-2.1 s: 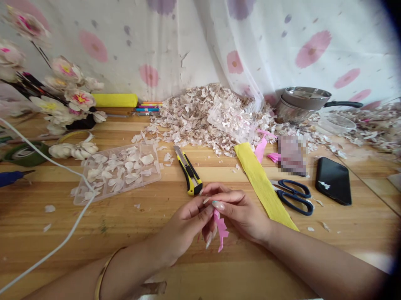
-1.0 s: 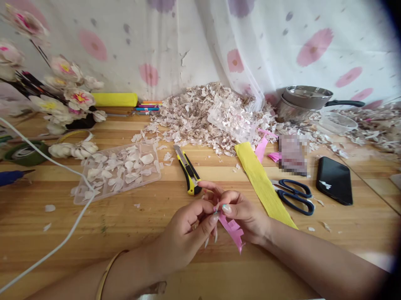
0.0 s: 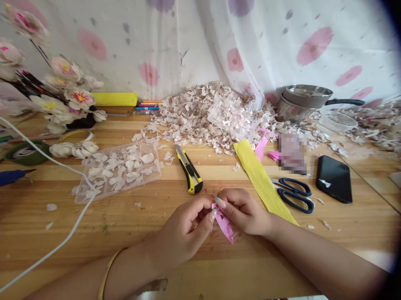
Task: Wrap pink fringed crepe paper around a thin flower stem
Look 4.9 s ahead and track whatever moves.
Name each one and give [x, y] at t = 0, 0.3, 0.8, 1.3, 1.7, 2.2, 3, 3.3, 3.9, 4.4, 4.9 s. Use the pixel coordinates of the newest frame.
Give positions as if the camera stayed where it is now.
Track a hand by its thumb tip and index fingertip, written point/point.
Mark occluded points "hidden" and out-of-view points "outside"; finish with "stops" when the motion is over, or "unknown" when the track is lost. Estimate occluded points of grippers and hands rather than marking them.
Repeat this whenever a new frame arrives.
pink fringed crepe paper strip: [223, 223] [224, 221] [221, 219] [222, 222] [221, 214] [225, 219] [228, 214] [230, 216] [232, 218] [233, 217] [227, 217]
left hand: [217, 213]/[217, 220] [215, 213]/[218, 215] [213, 211]/[218, 212] [215, 215]/[218, 217] [213, 201]/[216, 208] [216, 206]/[221, 210] [217, 206]/[220, 210] [218, 209]/[218, 216] [218, 211]/[218, 220] [220, 213]/[218, 222] [217, 211]/[217, 218]
right hand: [217, 203]/[224, 216] [216, 200]/[223, 215] [216, 200]/[219, 209] [213, 197]/[226, 217] [224, 193]/[218, 191] [221, 201]/[212, 199] [221, 196]/[216, 201] [221, 196]/[217, 204] [223, 199]/[224, 208] [222, 200]/[221, 205] [224, 199]/[221, 197]

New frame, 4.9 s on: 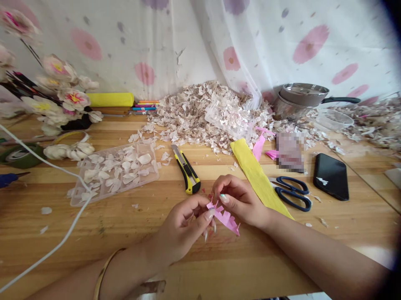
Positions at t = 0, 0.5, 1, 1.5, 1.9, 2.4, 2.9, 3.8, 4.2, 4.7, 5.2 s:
pink fringed crepe paper strip: [224, 217] [216, 224] [215, 222] [214, 223] [216, 226] [216, 225] [214, 224] [215, 227] [212, 220] [214, 222] [215, 219]
left hand: [214, 211]/[214, 218] [212, 207]/[212, 216] [211, 208]/[213, 219] [210, 207]/[213, 217] [213, 211]/[214, 223] [213, 210]/[213, 223] [209, 209]/[210, 221] [216, 213]/[214, 221] [212, 209]/[210, 211] [215, 211]/[211, 217] [218, 209]/[212, 209]
right hand: [221, 199]/[218, 197] [214, 203]/[216, 212] [213, 199]/[223, 214] [217, 201]/[219, 211] [212, 200]/[223, 220] [213, 202]/[221, 213] [216, 193]/[226, 214] [346, 169]/[351, 168] [348, 177]/[366, 175] [351, 173]/[356, 172] [334, 172]/[329, 173]

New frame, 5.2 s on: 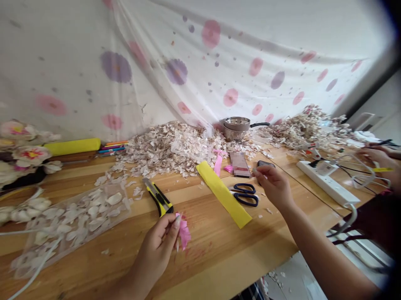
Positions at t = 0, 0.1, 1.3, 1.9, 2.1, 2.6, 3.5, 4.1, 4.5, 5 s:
pink fringed crepe paper strip: [184, 231] [183, 230] [181, 232] [181, 231] [181, 231] [183, 231] [189, 229] [191, 231] stops
left hand: [183, 220]/[182, 225] [182, 219]/[182, 222] [182, 218]/[183, 228] [181, 218]/[185, 227] [182, 217]/[186, 226] [185, 221]/[188, 231] [184, 223]/[189, 227] [188, 226]/[188, 238] stops
right hand: [254, 172]/[254, 174] [217, 196]/[212, 198] [180, 224]/[176, 217] [182, 220]/[178, 218] [182, 218]/[179, 220] [183, 219]/[185, 219] [185, 220]/[187, 222] [265, 165]/[275, 159] [266, 175]/[276, 169] [252, 158]/[253, 159]

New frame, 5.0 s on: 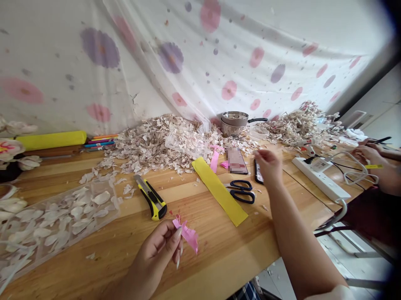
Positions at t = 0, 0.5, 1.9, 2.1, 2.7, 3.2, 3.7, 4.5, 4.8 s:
pink fringed crepe paper strip: [187, 234] [179, 228] [179, 230] [181, 230] [178, 232] stops
left hand: [183, 231]/[183, 240] [173, 225]/[176, 233] [173, 224]/[180, 227] [174, 224]/[179, 229] [172, 224]/[176, 232] [173, 225]/[176, 233] stops
right hand: [250, 155]/[251, 156] [178, 197]/[175, 200] [176, 218]/[174, 219] [175, 218]/[178, 218] [178, 212]/[179, 214] [178, 221]/[177, 225] [176, 218]/[185, 226] [177, 223]/[178, 230] [176, 222]/[180, 226]

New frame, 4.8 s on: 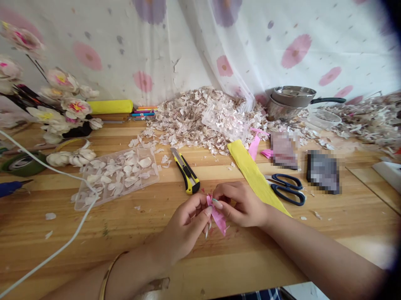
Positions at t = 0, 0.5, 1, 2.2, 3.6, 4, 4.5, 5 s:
pink fringed crepe paper strip: [217, 216] [218, 216] [222, 221] [223, 221] [213, 213] [213, 209] stops
right hand: [214, 203]/[217, 208] [217, 203]/[221, 209] [217, 201]/[230, 216] [217, 208]/[220, 213] [213, 214]/[211, 197] [212, 213]/[215, 198] [214, 209]/[214, 202] [215, 208]/[208, 196]

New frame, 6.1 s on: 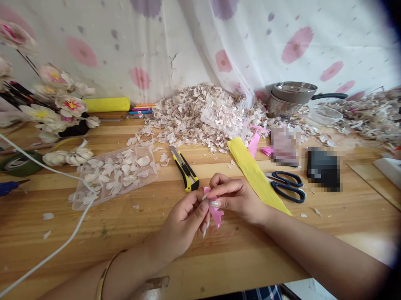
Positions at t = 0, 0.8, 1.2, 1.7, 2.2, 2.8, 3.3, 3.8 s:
right hand: [213, 205]/[208, 197] [216, 200]/[210, 189] [215, 208]/[210, 197] [216, 209]/[210, 203] [217, 214]/[211, 204] [217, 209]/[214, 208] [214, 204]/[219, 210] [213, 202]/[214, 204]

